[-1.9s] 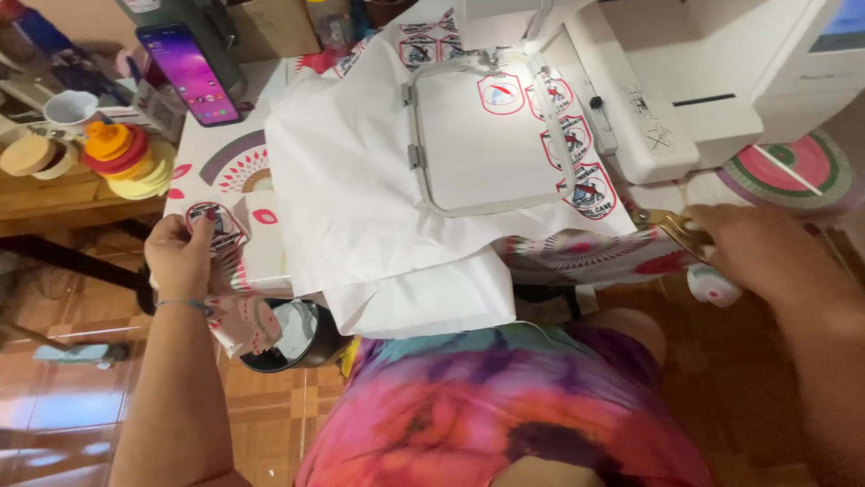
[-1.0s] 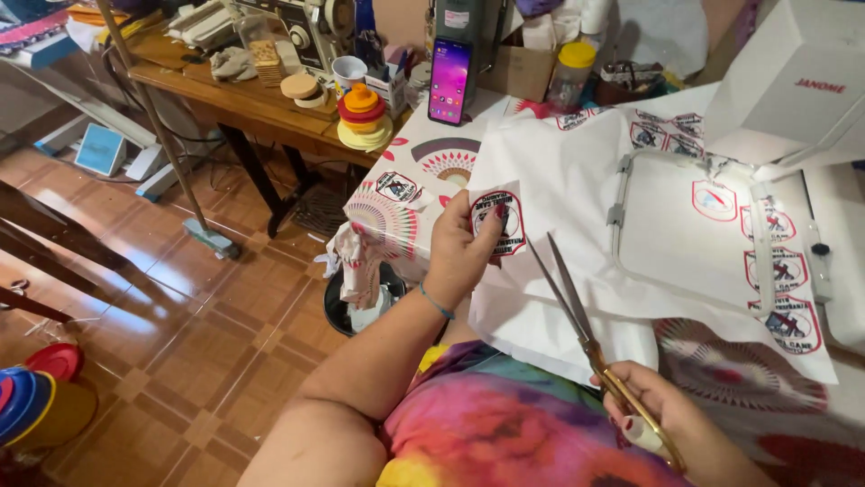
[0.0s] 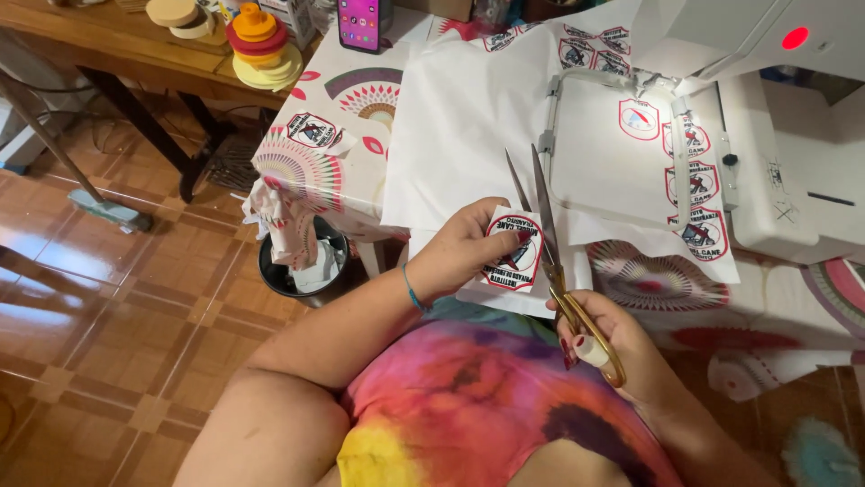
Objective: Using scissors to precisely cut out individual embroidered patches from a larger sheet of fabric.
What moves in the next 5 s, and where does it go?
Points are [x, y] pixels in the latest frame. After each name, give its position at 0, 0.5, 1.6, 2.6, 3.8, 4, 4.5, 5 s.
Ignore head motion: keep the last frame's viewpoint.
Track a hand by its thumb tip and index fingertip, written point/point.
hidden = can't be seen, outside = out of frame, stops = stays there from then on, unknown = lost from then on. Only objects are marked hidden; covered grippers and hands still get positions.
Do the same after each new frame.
gold-handled scissors: [556, 277] [555, 279] [565, 282] [564, 285] [561, 294] [560, 295] [558, 298] [558, 303]
red-bordered embroidered patch: [512, 252] [513, 263] [522, 251] [516, 254] [509, 262] [507, 264] [506, 271] [502, 272]
left hand: [524, 236]/[514, 236] [524, 253]/[525, 249] [531, 238]/[531, 234] [526, 242]/[529, 237] [527, 251]/[530, 251] [525, 254]/[529, 254] [521, 264]/[526, 265] [517, 263]/[520, 265]
right hand: [569, 337]/[548, 307] [567, 340]/[552, 312] [562, 344]/[562, 305] [561, 345]/[563, 311] [563, 358]/[564, 322] [564, 361]/[564, 324] stops

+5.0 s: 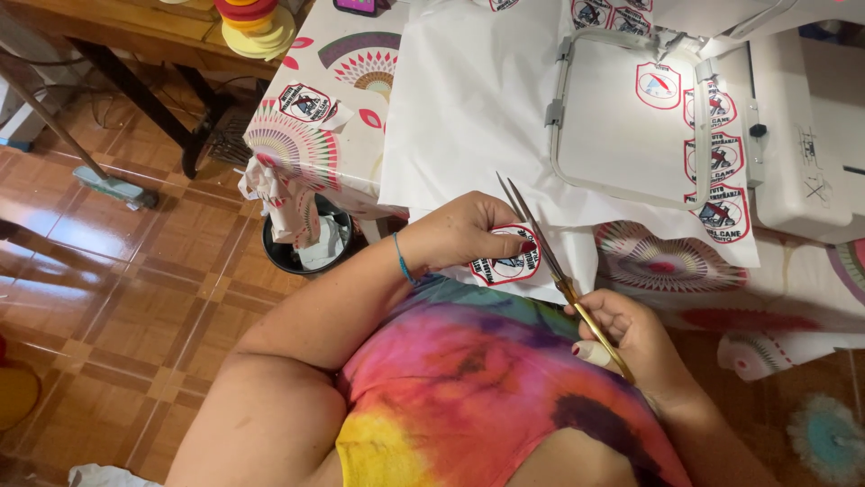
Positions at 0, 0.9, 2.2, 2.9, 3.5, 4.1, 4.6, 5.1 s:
red-bordered embroidered patch: [506, 254] [520, 243] [516, 249] [508, 251] [500, 250] stops
left hand: [521, 246]/[525, 247] [528, 236]/[533, 225] [530, 236]/[527, 236] [525, 242]/[524, 239] [518, 246]/[518, 241] [513, 243]/[514, 235] [513, 236]/[511, 229] [517, 236]/[514, 227]
right hand: [569, 352]/[569, 312] [576, 335]/[576, 304] [561, 341]/[565, 298] stops

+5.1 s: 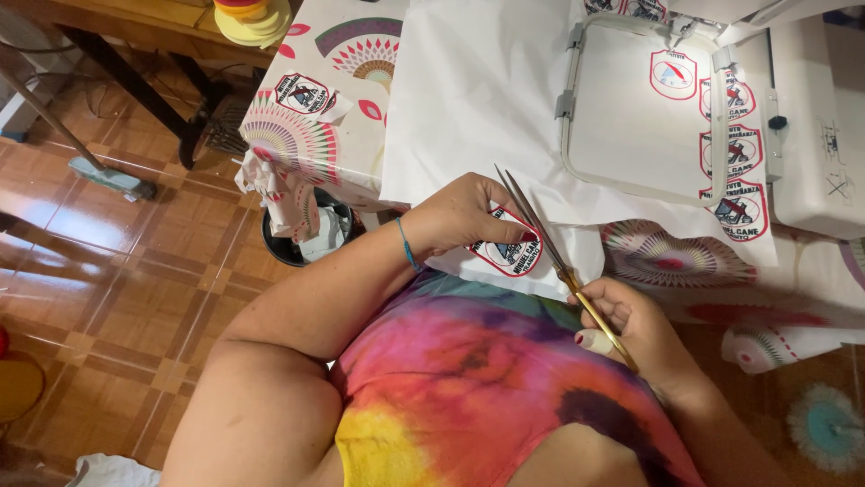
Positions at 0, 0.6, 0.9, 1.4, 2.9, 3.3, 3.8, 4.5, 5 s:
gold-handled scissors: [566, 275] [566, 269] [567, 265] [566, 267] hidden [493, 181] [571, 152] [532, 200] [507, 243]
red-bordered embroidered patch: [507, 242] [507, 231] [509, 252] [522, 266] [208, 208] [406, 206] [503, 216] [463, 215] [436, 213]
left hand: [526, 234]/[523, 224] [524, 225]/[524, 215] [521, 247]/[524, 241] [527, 252]/[541, 245] [198, 208]/[202, 205] [385, 199]/[386, 201] [493, 247]/[491, 228] [471, 210]/[478, 212] [447, 214]/[446, 214]
right hand: [574, 343]/[575, 302] [572, 330]/[573, 296] [569, 325]/[571, 293] [571, 330]/[573, 292] [638, 283]/[669, 328] [500, 262]/[506, 213] [524, 225]/[547, 193] [510, 269]/[525, 229] [522, 308]/[517, 264]

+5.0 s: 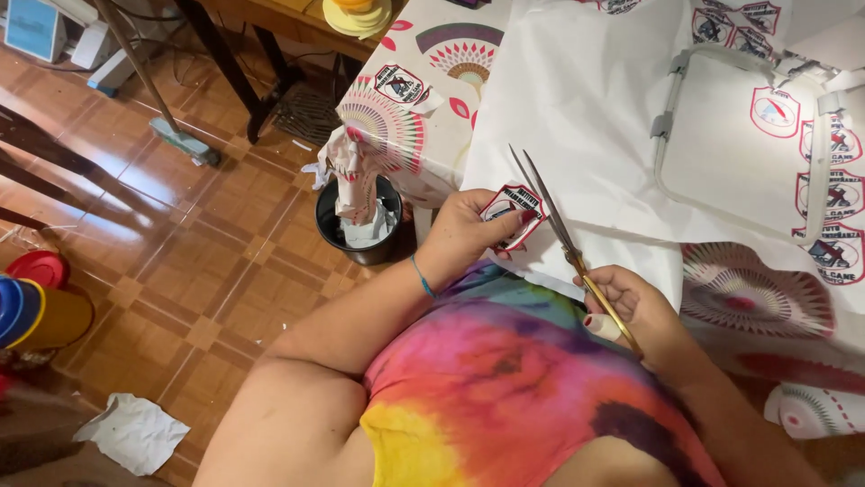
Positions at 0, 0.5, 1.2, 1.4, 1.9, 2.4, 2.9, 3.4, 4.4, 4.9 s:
gold-handled scissors: [573, 257] [567, 254] [565, 254] [566, 256] [566, 255] [566, 254] [563, 250] [564, 241] [560, 225] [563, 214]
red-bordered embroidered patch: [514, 216] [511, 218] [511, 218] [510, 219] [510, 218] [515, 222] [517, 221] [523, 218] [526, 201] [513, 196]
left hand: [525, 219]/[522, 219] [526, 218]/[521, 223] [524, 219]/[519, 225] [523, 219]/[517, 226] [523, 217]/[519, 220] [528, 220]/[527, 219] [529, 217]/[528, 216] [537, 213]/[536, 214] [545, 194]/[541, 198] [530, 187]/[527, 187]
right hand: [581, 322]/[580, 280] [577, 317]/[576, 277] [574, 316]/[573, 277] [573, 316]/[574, 278] [574, 314]/[575, 283] [569, 311]/[570, 284] [569, 308]/[569, 285] [570, 299]/[569, 279] [562, 269]/[564, 265] [565, 251]/[564, 256]

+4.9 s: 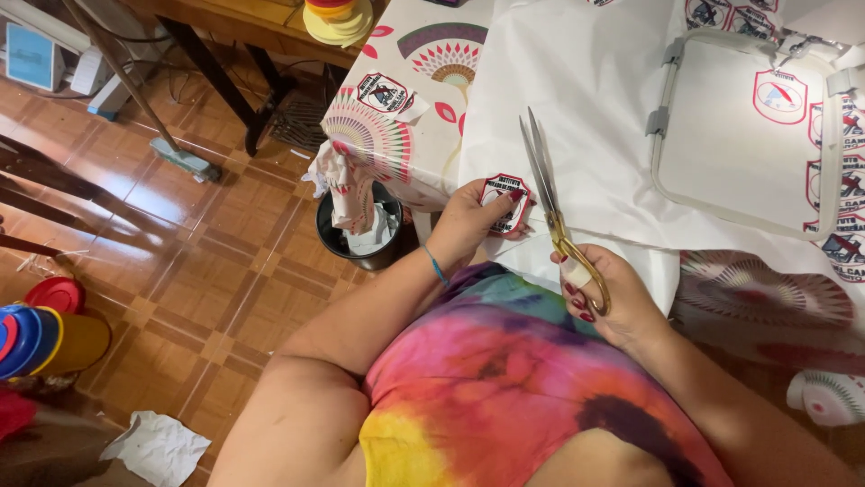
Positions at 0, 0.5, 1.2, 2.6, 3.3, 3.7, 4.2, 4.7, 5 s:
gold-handled scissors: [556, 222] [564, 211] [580, 222] [540, 270] [544, 287] stops
red-bordered embroidered patch: [504, 204] [500, 239] [535, 253] [468, 244] [473, 262] [473, 261] [472, 261] [473, 260] [479, 261]
left hand: [520, 195]/[518, 194] [524, 231]/[524, 227] [549, 247]/[550, 239] [481, 254]/[483, 248] [485, 281]/[480, 277] [483, 281]/[481, 275] [482, 279]/[478, 276] [491, 251]/[489, 265] [498, 256]/[500, 260]
right hand: [560, 261]/[559, 265] [576, 244]/[571, 256] [597, 278]/[578, 267] [560, 333]/[555, 300] [566, 341]/[556, 314] [563, 340]/[556, 313] [564, 342]/[557, 312] [564, 340]/[559, 310] [559, 334]/[553, 308]

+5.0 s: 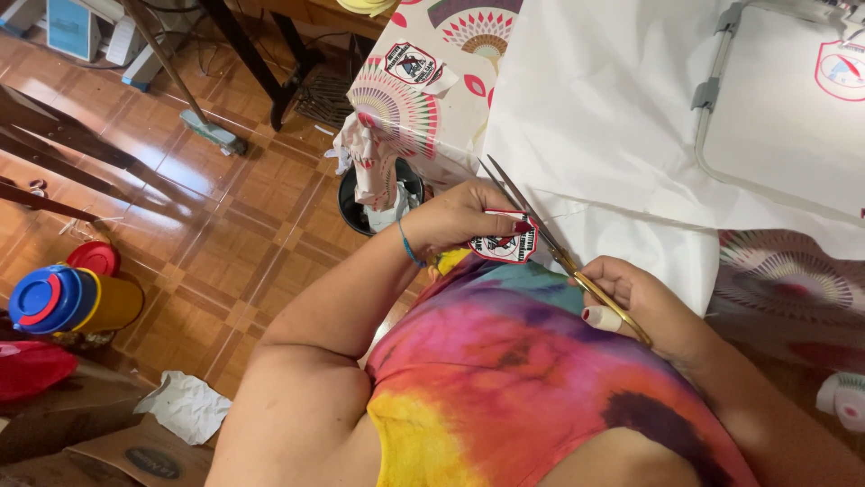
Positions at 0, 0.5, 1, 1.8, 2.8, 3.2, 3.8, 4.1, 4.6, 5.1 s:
gold-handled scissors: [564, 261] [555, 246] [499, 210] [482, 180] [551, 213] [562, 215] [576, 230] [570, 233] [518, 255] [521, 268]
red-bordered embroidered patch: [503, 237] [500, 224] [466, 199] [462, 164] [454, 21] [456, 30] stops
red-bordered embroidered patch: [411, 64] [411, 64] [411, 64] [411, 64] [411, 64] [407, 61] [412, 61] [407, 56] [405, 46] [393, 34]
left hand: [523, 230]/[525, 235] [514, 216]/[518, 218] [463, 189]/[468, 193] [454, 148]/[456, 155] [431, 13]/[433, 18] [415, 73]/[376, 41] [413, 68]/[381, 77] [407, 61]/[378, 74] [398, 50]/[390, 50] [383, 38]/[382, 47]
right hand: [581, 313]/[576, 288] [569, 300]/[566, 281] [520, 266]/[520, 252] [490, 218]/[498, 222] [560, 278]/[556, 255] [572, 281]/[566, 255] [586, 290]/[579, 267] [582, 294]/[569, 270] [532, 320]/[525, 282] [524, 338]/[528, 294]

